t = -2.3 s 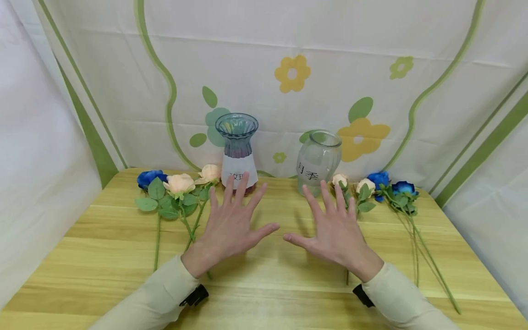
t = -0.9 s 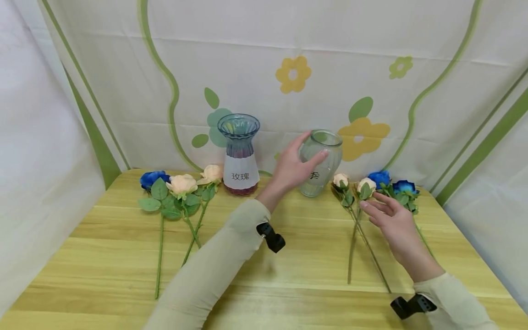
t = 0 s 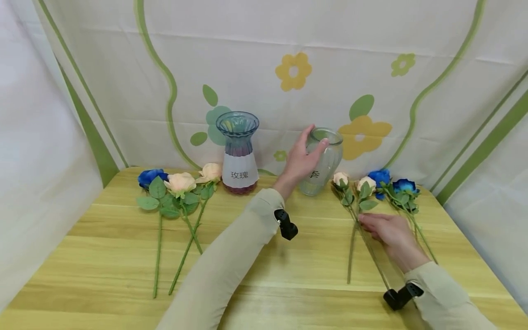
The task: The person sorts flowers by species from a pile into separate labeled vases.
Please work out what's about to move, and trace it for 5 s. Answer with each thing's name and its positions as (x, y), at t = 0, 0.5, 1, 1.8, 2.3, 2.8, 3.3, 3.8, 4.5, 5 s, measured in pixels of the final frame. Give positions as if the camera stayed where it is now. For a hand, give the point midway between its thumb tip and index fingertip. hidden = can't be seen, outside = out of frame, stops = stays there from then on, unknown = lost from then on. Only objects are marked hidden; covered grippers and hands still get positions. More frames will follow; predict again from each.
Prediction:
peach rose with dark leaves: (361, 203) (361, 204) (361, 199) (376, 195) (378, 195) (384, 192) (386, 193) (391, 194) (403, 179) (411, 164)
right hand: (362, 216) (358, 215) (360, 212) (370, 203) (371, 202) (373, 201) (375, 200) (374, 203) (395, 183) (404, 166)

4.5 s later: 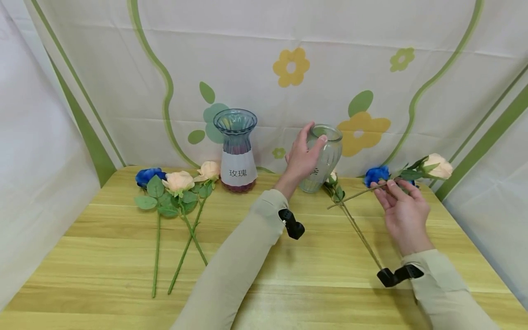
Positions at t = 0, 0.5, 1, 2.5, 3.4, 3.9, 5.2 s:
peach rose with dark leaves: (403, 176) (411, 161) (433, 146) (390, 118) (360, 114) (344, 127) (344, 127)
right hand: (394, 180) (403, 163) (420, 142) (369, 122) (347, 126) (352, 135) (355, 204)

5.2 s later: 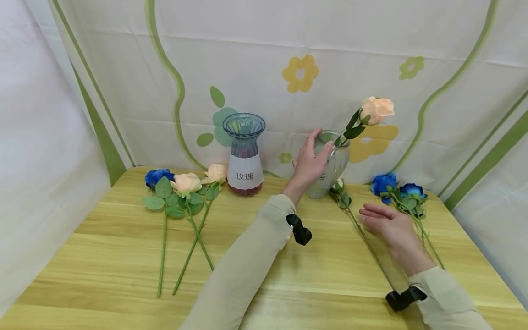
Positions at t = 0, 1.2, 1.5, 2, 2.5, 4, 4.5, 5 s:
peach rose with dark leaves: (346, 206) (350, 204) (366, 190) (403, 177) (428, 169) (429, 138) (414, 137) (403, 132)
right hand: (362, 210) (354, 213) (364, 200) (387, 184) (411, 171) (399, 135) (383, 134) (373, 130)

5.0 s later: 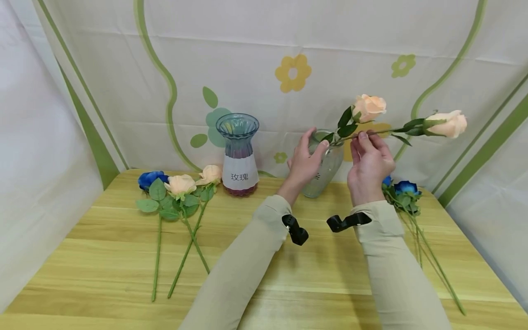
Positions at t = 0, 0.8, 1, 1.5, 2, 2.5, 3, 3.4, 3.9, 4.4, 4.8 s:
peach rose with dark leaves: (396, 130) (367, 118) (352, 131) stops
left hand: (322, 131) (322, 131) (322, 131) (322, 131) (322, 131) (310, 136) (250, 174) (207, 196) (179, 215) (178, 221) (180, 222)
right hand: (366, 129) (347, 133) (348, 143) (344, 156) (343, 159) stops

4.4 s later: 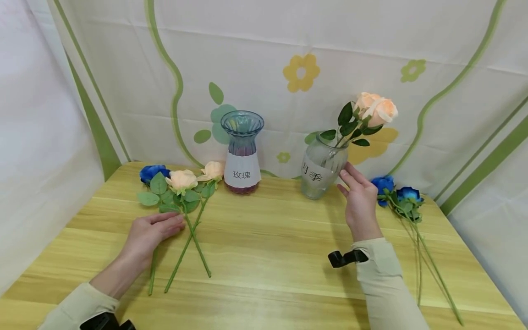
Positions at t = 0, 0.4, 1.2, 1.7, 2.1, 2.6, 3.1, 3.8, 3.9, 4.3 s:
large peach rose with green stem: (185, 213) (185, 213) (192, 210) (194, 199) (205, 185) (220, 166) (237, 143) (256, 121) (260, 120) (271, 118)
left hand: (178, 216) (180, 218) (184, 214) (189, 199) (201, 186) (213, 163) (237, 142) (266, 120) (270, 118) (280, 117)

